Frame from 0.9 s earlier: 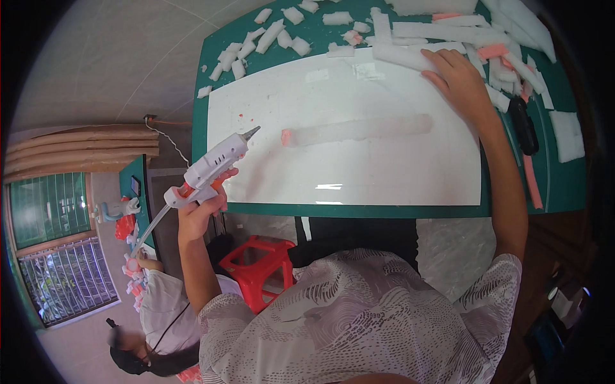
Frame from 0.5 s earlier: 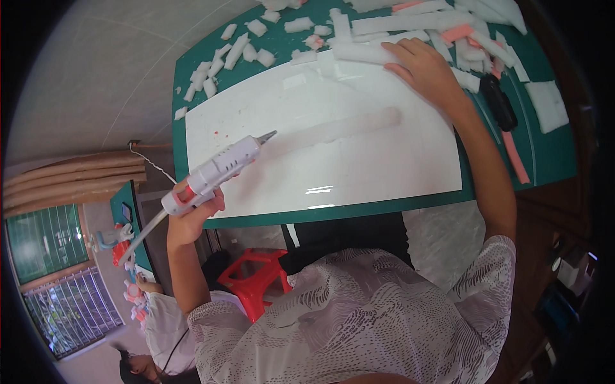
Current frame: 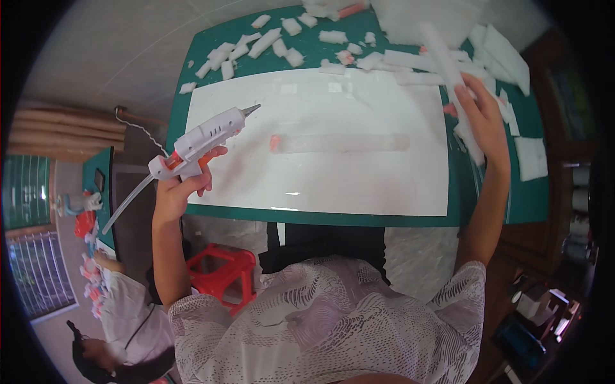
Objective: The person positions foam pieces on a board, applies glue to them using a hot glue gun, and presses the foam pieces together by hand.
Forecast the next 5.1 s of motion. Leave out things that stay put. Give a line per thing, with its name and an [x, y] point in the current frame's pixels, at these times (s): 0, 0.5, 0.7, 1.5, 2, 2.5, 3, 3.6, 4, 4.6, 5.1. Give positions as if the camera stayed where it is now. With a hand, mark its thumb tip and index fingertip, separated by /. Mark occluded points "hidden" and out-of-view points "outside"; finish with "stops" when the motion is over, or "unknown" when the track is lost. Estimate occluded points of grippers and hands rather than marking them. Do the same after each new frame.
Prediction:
white hot glue gun: [204, 137] [201, 162] [205, 174] [252, 194] [268, 188] [263, 188] [265, 189] [260, 190] [226, 199] [195, 156] [211, 147]
long thick white foam strip: [456, 92] [415, 137] [400, 137] [358, 153] [367, 115] [365, 116] [365, 115] [362, 116] [365, 116] [361, 78] [256, 135]
left hand: [202, 180]/[210, 145] [200, 199]/[205, 169] [200, 208]/[206, 180] [241, 221]/[246, 204] [262, 215]/[270, 196] [256, 213]/[264, 199] [258, 214]/[265, 200] [257, 214]/[259, 201] [239, 219]/[244, 191] [189, 180]/[184, 162] [192, 175]/[190, 156]
right hand: [452, 91]/[449, 82] [414, 122]/[407, 123] [396, 122]/[391, 126] [355, 136]/[353, 140] [361, 99]/[358, 107] [355, 103]/[353, 111] [355, 103]/[354, 111] [354, 103]/[352, 110] [354, 102]/[351, 109] [359, 90]/[356, 73] [263, 150]/[261, 123]

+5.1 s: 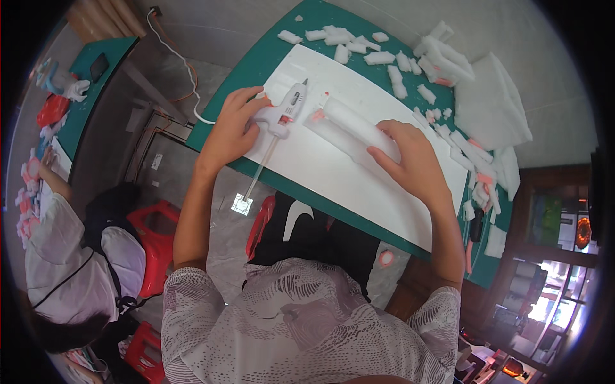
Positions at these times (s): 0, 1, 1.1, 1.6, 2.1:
white hot glue gun: [286, 108] [290, 95] stops
long thick white foam strip: [373, 135] [340, 133] [340, 133] [370, 149] [359, 148]
left hand: [252, 123]/[268, 103] [307, 131]/[338, 115] [304, 127]/[335, 113] [297, 121]/[325, 104] [291, 118]/[317, 101]
right hand: [375, 152]/[382, 129] [359, 154]/[366, 131] [362, 157]/[368, 131] [398, 193]/[421, 160] [392, 191]/[406, 170]

